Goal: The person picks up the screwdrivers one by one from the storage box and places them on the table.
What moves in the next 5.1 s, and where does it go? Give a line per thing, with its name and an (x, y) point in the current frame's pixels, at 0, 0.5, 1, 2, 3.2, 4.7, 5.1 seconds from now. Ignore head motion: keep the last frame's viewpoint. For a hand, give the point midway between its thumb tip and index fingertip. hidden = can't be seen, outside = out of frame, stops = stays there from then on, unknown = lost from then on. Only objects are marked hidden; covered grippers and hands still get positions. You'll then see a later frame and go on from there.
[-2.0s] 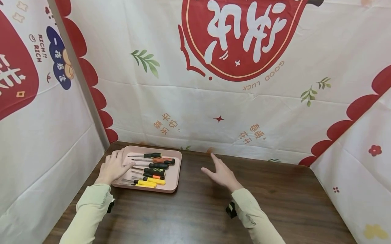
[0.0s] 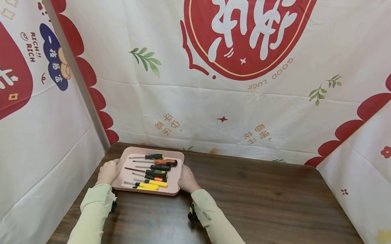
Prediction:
pink tray: (149, 171) (149, 171) (152, 172) (178, 176) (205, 179) stops
left hand: (124, 164) (124, 164) (127, 164) (154, 169) (180, 172) stops
right hand: (183, 171) (181, 171) (192, 174) (218, 178) (245, 182) (225, 163) (219, 164)

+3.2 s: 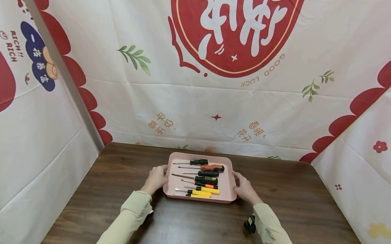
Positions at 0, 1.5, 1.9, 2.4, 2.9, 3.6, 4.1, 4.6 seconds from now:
black and yellow flathead screwdriver: (192, 163) (192, 163) (192, 163) (192, 162) (192, 163) (194, 161) (197, 159) (213, 155)
right hand: (240, 180) (220, 161) (213, 162) (212, 162) (211, 162) (211, 159) (216, 156) (232, 153)

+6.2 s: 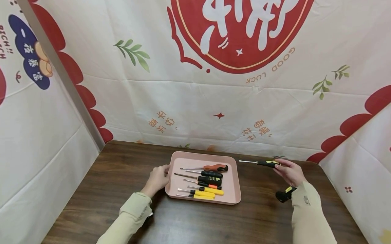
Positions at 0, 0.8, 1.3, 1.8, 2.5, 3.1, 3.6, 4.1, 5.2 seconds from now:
black and yellow flathead screwdriver: (260, 163) (258, 170) stops
right hand: (282, 163) (278, 170) (277, 169) (274, 170) (274, 170) (277, 165) (271, 155) (250, 148) (228, 165)

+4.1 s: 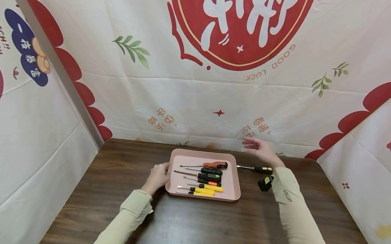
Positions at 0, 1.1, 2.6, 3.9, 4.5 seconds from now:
orange-handled screwdriver: (204, 165) (204, 165) (204, 166) (208, 160) (212, 156)
right hand: (249, 145) (228, 162) (225, 165) (228, 158) (235, 154)

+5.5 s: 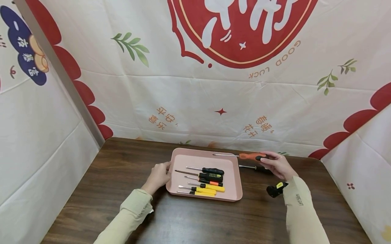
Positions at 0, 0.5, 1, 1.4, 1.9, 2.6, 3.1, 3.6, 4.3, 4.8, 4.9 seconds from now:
orange-handled screwdriver: (240, 156) (253, 160) (264, 166) (269, 170) (269, 173) (265, 175) stops
right hand: (267, 156) (281, 161) (292, 167) (297, 173) (296, 174) (292, 176) (289, 176) (288, 177) stops

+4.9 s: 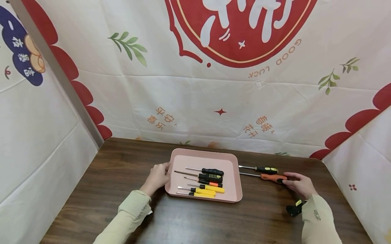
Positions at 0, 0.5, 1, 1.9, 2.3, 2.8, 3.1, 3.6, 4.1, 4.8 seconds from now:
right hand: (287, 178) (291, 170) (271, 153) (229, 160) (222, 167) (222, 171) (222, 171) (222, 171) (224, 167) (226, 164)

